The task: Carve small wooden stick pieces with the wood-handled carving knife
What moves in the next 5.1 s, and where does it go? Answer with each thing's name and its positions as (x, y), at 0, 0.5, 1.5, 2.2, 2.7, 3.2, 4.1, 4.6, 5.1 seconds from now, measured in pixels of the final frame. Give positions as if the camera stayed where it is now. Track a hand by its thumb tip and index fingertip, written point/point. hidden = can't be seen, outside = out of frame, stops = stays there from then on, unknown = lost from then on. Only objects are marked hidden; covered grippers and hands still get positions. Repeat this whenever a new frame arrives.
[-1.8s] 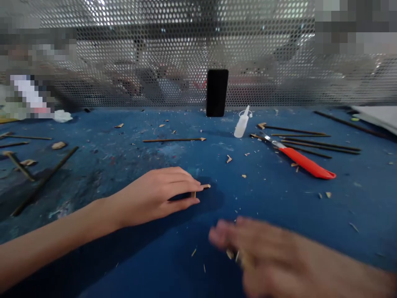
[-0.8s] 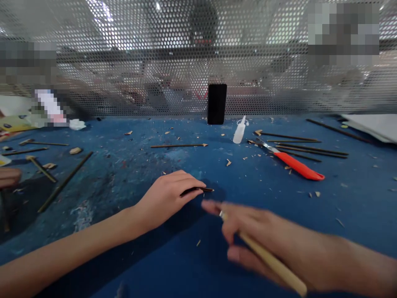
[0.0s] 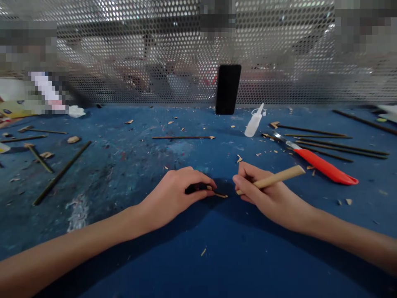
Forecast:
wood-handled carving knife: (268, 181) (264, 184) (263, 182) (257, 184) (263, 173) (262, 192) (262, 196) (256, 196) (265, 174)
left hand: (211, 190)/(216, 189) (210, 191)/(220, 184) (209, 189)/(215, 187) (210, 190)/(215, 188) (208, 189)/(215, 183) (207, 187)/(215, 180) (207, 185)/(214, 182) (207, 186)/(213, 184) (208, 197)/(216, 193)
right hand: (234, 178)/(244, 190) (228, 187)/(239, 194) (234, 178)/(246, 194) (229, 182)/(244, 195) (233, 173)/(246, 185) (231, 197)/(237, 198) (228, 198)/(237, 201) (225, 201)/(233, 205) (235, 172)/(247, 188)

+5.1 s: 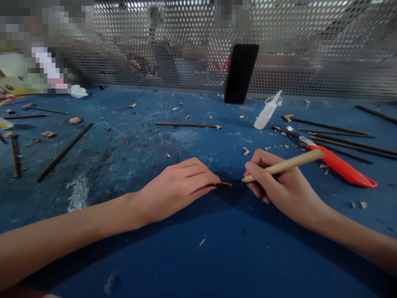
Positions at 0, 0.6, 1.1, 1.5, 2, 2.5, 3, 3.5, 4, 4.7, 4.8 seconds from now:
wood-handled carving knife: (279, 168) (279, 173) (280, 176) (279, 175) (276, 177) (276, 171) (281, 201) (266, 168) (266, 171) (260, 164) (268, 165)
small dark wooden stick piece: (219, 183) (222, 184) (222, 184) (222, 185) (222, 185) (222, 185) (224, 187) (226, 190) (225, 188) (226, 216) (224, 197)
left hand: (212, 188)/(221, 184) (207, 191)/(223, 185) (211, 192)/(223, 187) (212, 192)/(222, 187) (211, 196)/(224, 188) (211, 195)/(223, 189) (213, 204)/(225, 194) (219, 214)/(227, 204) (211, 208)/(220, 203) (197, 248)/(216, 243) (201, 219)/(219, 221)
right hand: (245, 164)/(256, 181) (243, 171)/(256, 187) (240, 173)/(255, 187) (241, 172)/(256, 188) (237, 174)/(253, 186) (239, 171)/(254, 186) (236, 189)/(259, 198) (236, 172)/(252, 186) (236, 174)/(253, 186) (234, 170)/(251, 185) (237, 165)/(253, 182)

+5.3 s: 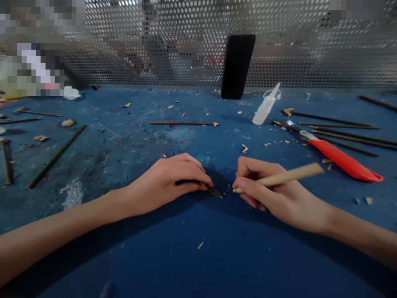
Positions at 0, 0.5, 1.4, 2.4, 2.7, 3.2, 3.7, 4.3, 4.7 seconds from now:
wood-handled carving knife: (275, 180) (274, 188) (272, 189) (296, 168) (272, 169) (258, 167) (280, 150) (276, 180) (294, 169)
small dark wooden stick piece: (206, 185) (206, 186) (209, 189) (203, 202) (209, 208) (210, 204) (205, 198) (205, 199) (210, 199)
left hand: (203, 187)/(213, 186) (205, 187)/(214, 187) (201, 188)/(213, 187) (206, 203)/(212, 201) (215, 212)/(219, 210) (213, 207)/(216, 208) (210, 204)/(217, 194) (210, 199)/(218, 197) (212, 203)/(227, 199)
right hand: (232, 181)/(247, 192) (231, 183)/(246, 196) (227, 189)/(242, 197) (250, 150)/(251, 181) (252, 138)/(280, 183) (224, 151)/(260, 185) (252, 126)/(247, 144) (231, 146)/(279, 188) (251, 138)/(299, 181)

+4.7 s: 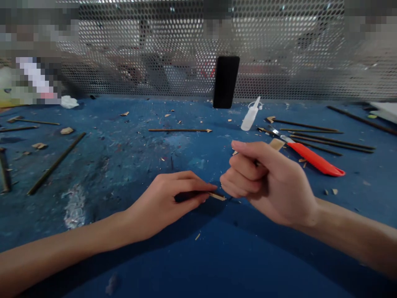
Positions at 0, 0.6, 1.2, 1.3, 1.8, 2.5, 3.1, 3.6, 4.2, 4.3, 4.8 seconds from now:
wood-handled carving knife: (262, 161) (253, 163) (252, 173) (251, 173) (256, 176) (256, 170) (255, 171) (249, 173) (260, 167) (254, 171) (252, 175)
small dark wooden stick piece: (205, 194) (211, 190) (213, 191) (212, 191) (212, 189) (216, 189) (217, 190) (209, 189) stops
left hand: (206, 197)/(219, 193) (216, 191)/(224, 192) (213, 203)/(222, 199) (213, 203)/(223, 199) (213, 205)/(223, 199) (212, 206)/(222, 197) (211, 206)/(222, 198) (213, 203)/(219, 202) (212, 205)/(222, 197) stops
right hand: (232, 141)/(268, 171) (232, 146)/(262, 170) (225, 155)/(259, 180) (225, 156)/(259, 181) (227, 166)/(257, 190) (232, 155)/(261, 177) (230, 156)/(260, 178) (221, 162)/(253, 184) (227, 155)/(262, 182) (227, 156)/(261, 181) (221, 164)/(256, 186)

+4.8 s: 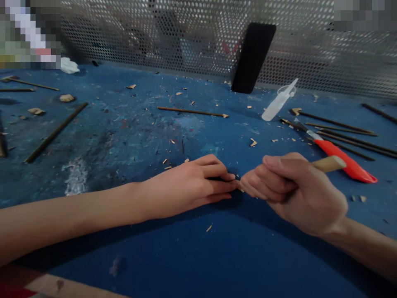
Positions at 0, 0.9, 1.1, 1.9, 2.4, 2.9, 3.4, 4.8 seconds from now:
wood-handled carving knife: (299, 173) (291, 171) (287, 178) (349, 171) (280, 237) (279, 240) hidden outside
small dark wooden stick piece: (228, 180) (230, 181) (230, 184) (229, 190) (238, 205) (245, 199) hidden (214, 145)
left hand: (228, 200)/(238, 193) (229, 200)/(239, 196) (231, 201)/(238, 196) (230, 205)/(246, 191) (243, 211)/(249, 204) (240, 191)/(243, 172) outside (218, 138)/(215, 150)
right hand: (258, 154)/(296, 186) (254, 157)/(289, 186) (250, 168)/(289, 195) (291, 151)/(332, 196) (254, 215)/(247, 199) (256, 215)/(259, 213) unknown

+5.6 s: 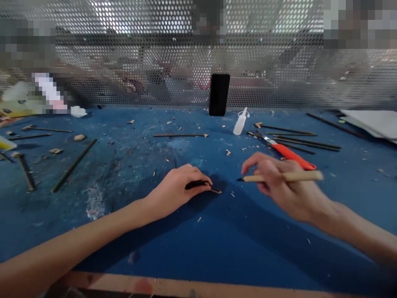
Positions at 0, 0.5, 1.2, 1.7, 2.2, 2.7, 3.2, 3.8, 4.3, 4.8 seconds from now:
wood-handled carving knife: (279, 177) (254, 182) (254, 179) (250, 177) (264, 176) (255, 174) (256, 177) (252, 176) (248, 173) (242, 169)
left hand: (209, 188)/(212, 187) (209, 187)/(212, 186) (209, 190)/(211, 185) (212, 187)/(213, 182) (213, 190)/(220, 183) (214, 189)/(219, 183) (210, 197)/(216, 189) (209, 199)/(216, 193) (210, 201)/(214, 194) (209, 200)/(217, 190)
right hand: (256, 162)/(245, 175) (233, 173)/(236, 191) (231, 172)/(237, 187) (230, 171)/(233, 184) (242, 166)/(242, 186) (236, 167)/(238, 183) (233, 169)/(237, 184) (230, 170)/(236, 185) (225, 172)/(236, 185) (224, 167)/(231, 183)

